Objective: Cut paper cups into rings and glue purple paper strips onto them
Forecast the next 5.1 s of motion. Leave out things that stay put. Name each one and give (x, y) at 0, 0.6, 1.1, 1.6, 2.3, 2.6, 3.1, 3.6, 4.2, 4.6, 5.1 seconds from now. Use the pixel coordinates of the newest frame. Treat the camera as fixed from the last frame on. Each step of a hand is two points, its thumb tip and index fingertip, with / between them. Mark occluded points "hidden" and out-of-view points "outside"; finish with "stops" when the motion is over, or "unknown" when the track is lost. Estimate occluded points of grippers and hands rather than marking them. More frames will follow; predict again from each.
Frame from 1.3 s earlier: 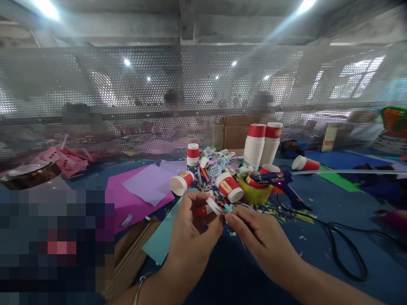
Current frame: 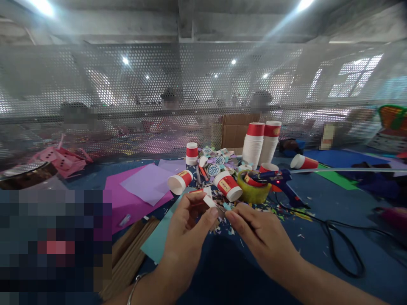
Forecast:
white paper cup base: (211, 203) (210, 205) (211, 205) (212, 207) (214, 207) (214, 208) (216, 210) (220, 219) (201, 229) (202, 233) (207, 251)
small dark thread snips: (231, 213) (231, 215) (231, 214) (231, 215) (232, 215) (231, 215) (230, 214) (227, 215) (222, 217) (220, 223) (226, 226)
left hand: (216, 205)/(207, 196) (219, 209)/(207, 198) (219, 210)/(203, 198) (221, 212)/(203, 200) (223, 213)/(204, 203) (223, 212)/(204, 203) (225, 213)/(208, 205) (219, 209)/(217, 205) (195, 217)/(199, 209) (201, 222)/(202, 216) (209, 233)/(204, 231)
right hand: (227, 212)/(241, 234) (227, 214)/(242, 235) (229, 214)/(241, 236) (227, 214)/(240, 236) (228, 215)/(239, 235) (228, 214)/(239, 236) (227, 213)/(237, 234) (220, 209)/(230, 229) (218, 214)/(227, 235) (207, 229)/(215, 232) (211, 222)/(217, 236)

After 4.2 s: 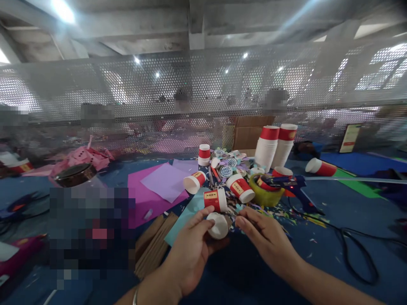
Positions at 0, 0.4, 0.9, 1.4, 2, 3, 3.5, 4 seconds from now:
white paper cup base: (218, 225) (219, 229) (225, 245) (227, 269) (223, 258) stops
red and white paper cup without a base: (215, 201) (215, 201) (215, 201) (215, 201) (216, 201) (252, 154) (271, 121) hidden
small dark thread snips: (239, 217) (237, 222) (243, 225) (243, 216) (252, 206) (281, 163) hidden hidden
left hand: (215, 216)/(217, 208) (221, 220)/(220, 215) (229, 230)/(223, 228) (223, 247)/(226, 250) (212, 215)/(213, 209) (222, 203)/(218, 193) (220, 204)/(217, 195) (222, 197)/(217, 190)
right hand: (236, 215)/(244, 233) (226, 227)/(232, 229) (230, 221)/(235, 233) (233, 213)/(239, 223) (241, 205)/(241, 208) (263, 160)/(264, 163) (274, 115)/(277, 117) unknown

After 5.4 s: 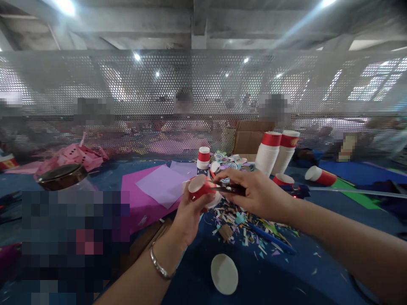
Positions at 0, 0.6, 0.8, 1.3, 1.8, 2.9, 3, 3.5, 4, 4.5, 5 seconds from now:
red and white paper cup without a base: (203, 190) (278, 126) (274, 132) (269, 139) (275, 139) stops
red and white paper cup: (241, 195) (241, 195) (241, 195) (241, 195) (242, 196) (221, 190) (221, 190) (228, 194) (225, 189) stops
small dark thread snips: (230, 187) (291, 116) (287, 123) (281, 134) (246, 182) (252, 186) (253, 188) (266, 192) (242, 208) (238, 208) (237, 209)
left hand: (215, 192)/(205, 180) (217, 200)/(207, 186) (220, 203)/(210, 188) (219, 203)/(210, 188) (219, 204)/(215, 193) (224, 198)/(221, 190) (223, 198)/(219, 187) (228, 203)/(221, 191) (229, 203)/(216, 187) (229, 204)/(213, 191) (229, 205)/(217, 191)
right hand: (227, 194)/(216, 186) (283, 121)/(284, 122) (279, 127)/(280, 126) (278, 138)/(273, 132) (247, 187)/(240, 181) (238, 187)/(234, 184) (242, 192)/(238, 185) (255, 192)/(255, 189) (239, 204)/(246, 223) (238, 202)/(240, 222) (237, 203)/(239, 223)

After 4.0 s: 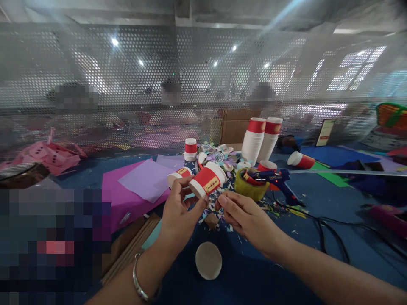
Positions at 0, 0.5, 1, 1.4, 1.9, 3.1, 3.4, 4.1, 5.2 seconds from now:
red and white paper cup: (208, 180) (209, 181) (210, 181) (216, 187) (215, 183) (220, 183) (222, 182) (220, 184) (218, 183)
small dark thread snips: (221, 198) (217, 199) (217, 200) (218, 207) (220, 207) (221, 208) (222, 208) (221, 209) (220, 206)
left hand: (208, 194)/(196, 179) (209, 196)/(193, 183) (209, 196)/(197, 183) (211, 203)/(204, 184) (212, 199)/(200, 188) (215, 206)/(210, 189) (213, 209)/(216, 191) (214, 201)/(208, 193) (212, 195)/(201, 188)
right hand: (218, 194)/(225, 212) (217, 193)/(220, 212) (216, 194)/(219, 213) (216, 194)/(220, 213) (217, 193)/(222, 213) (219, 196)/(230, 220) (220, 197)/(229, 222) (218, 200)/(225, 222) (218, 197)/(226, 219)

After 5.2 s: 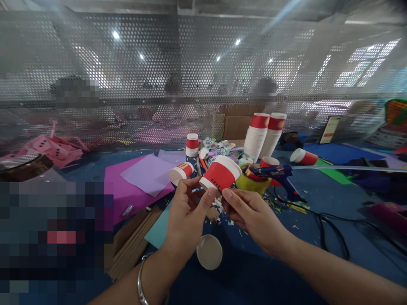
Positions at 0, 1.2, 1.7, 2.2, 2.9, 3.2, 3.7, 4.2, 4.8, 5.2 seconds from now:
small dark thread snips: (222, 198) (223, 201) (224, 200) (222, 201) (223, 204) (223, 204) (227, 203) (222, 198) (227, 205) (226, 202)
left hand: (214, 188)/(203, 181) (219, 196)/(211, 184) (218, 199)/(211, 184) (218, 201)/(212, 187) (217, 194)/(209, 188) (220, 198)/(212, 188) (225, 200)/(216, 189) (215, 191)/(203, 176) (224, 202)/(214, 184) (220, 194)/(211, 186)

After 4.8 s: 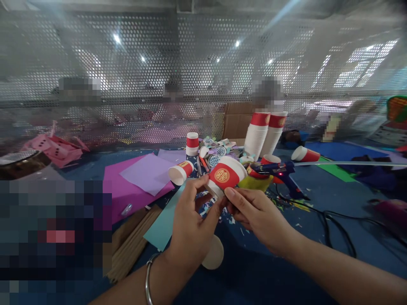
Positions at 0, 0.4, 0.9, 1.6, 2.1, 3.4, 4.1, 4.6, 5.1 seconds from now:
left hand: (224, 198)/(214, 180) (220, 189)/(211, 182) (221, 193)/(212, 184) (220, 188)/(211, 178) (224, 197)/(214, 186) (219, 193)/(205, 179) (223, 196)/(212, 181) (223, 198)/(209, 181) (220, 191)/(209, 185)

